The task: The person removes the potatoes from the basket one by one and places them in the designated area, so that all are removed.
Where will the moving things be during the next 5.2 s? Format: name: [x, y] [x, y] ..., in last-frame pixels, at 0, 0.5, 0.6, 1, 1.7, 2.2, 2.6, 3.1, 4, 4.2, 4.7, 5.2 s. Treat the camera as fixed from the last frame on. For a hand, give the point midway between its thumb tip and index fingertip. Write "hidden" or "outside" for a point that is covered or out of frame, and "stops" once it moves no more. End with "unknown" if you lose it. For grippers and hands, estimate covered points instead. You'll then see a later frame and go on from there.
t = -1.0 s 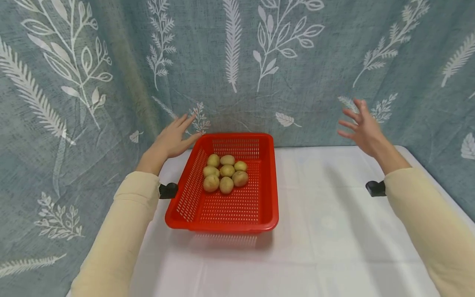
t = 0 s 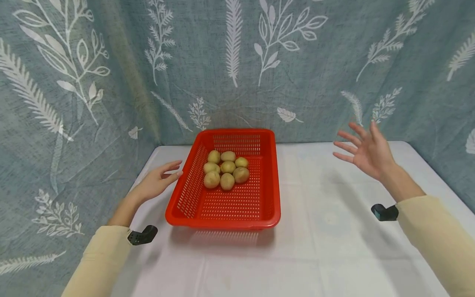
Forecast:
left hand: [175, 167] [178, 171] [180, 171] stops
right hand: [346, 121] [339, 136] [338, 138] [328, 131] [286, 100] [259, 109] [246, 113] [244, 122] [248, 134] [247, 137] [238, 149] [229, 156]

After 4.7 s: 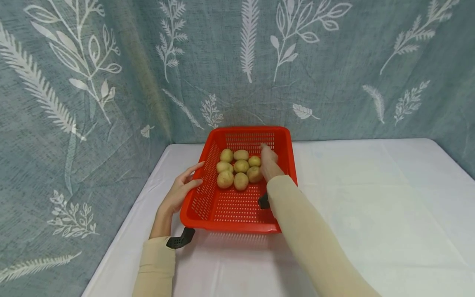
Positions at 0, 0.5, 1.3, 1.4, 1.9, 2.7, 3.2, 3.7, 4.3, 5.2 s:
small yellow potato: [255, 162] [253, 161] [258, 150] [258, 149] [252, 144] [253, 127] [265, 117] [288, 114] [308, 126] [309, 153]
right hand: [251, 147] [241, 155] [249, 144] [250, 142] [247, 136] [246, 119] [258, 109] [280, 107] [300, 118] [300, 146]

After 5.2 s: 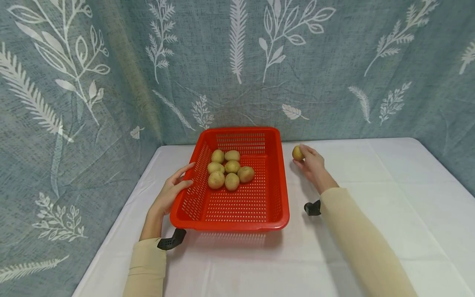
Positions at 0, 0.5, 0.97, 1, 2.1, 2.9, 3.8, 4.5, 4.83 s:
small yellow potato: [298, 153] [295, 161] [297, 161] [297, 161] [308, 163] [305, 164] stops
right hand: [290, 146] [285, 153] [286, 154] [286, 154] [295, 155] [297, 155] [319, 145] [323, 115] [312, 103]

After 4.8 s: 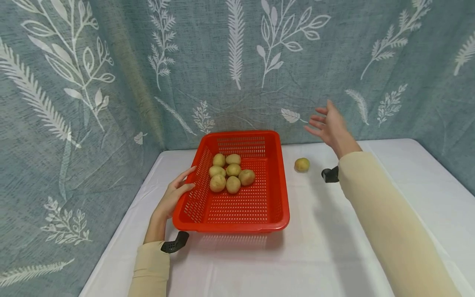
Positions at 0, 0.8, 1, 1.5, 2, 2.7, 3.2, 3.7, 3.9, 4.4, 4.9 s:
right hand: [310, 106] [273, 109] [268, 111] [257, 119] [248, 126] [243, 135] [245, 138] [247, 150] [241, 157] [233, 170] [233, 171]

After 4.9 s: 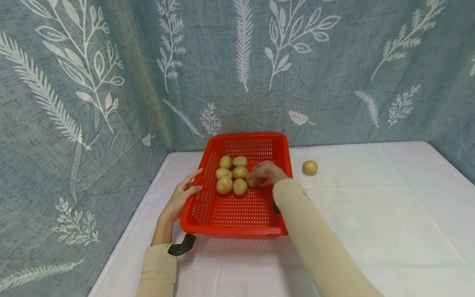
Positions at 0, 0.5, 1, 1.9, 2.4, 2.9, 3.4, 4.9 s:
brownish oval potato: [254, 179] [253, 170] [253, 155] [273, 128] [293, 126] [310, 131] [323, 143] [325, 165]
right hand: [239, 173] [239, 165] [242, 149] [265, 122] [283, 120] [301, 126] [313, 136] [315, 158]

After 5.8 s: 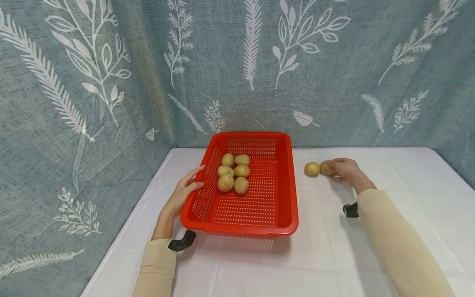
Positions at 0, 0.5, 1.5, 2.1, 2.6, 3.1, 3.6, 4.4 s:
right hand: [319, 161] [319, 161] [338, 159] [352, 152] [366, 136] [356, 109] [333, 100] [271, 108]

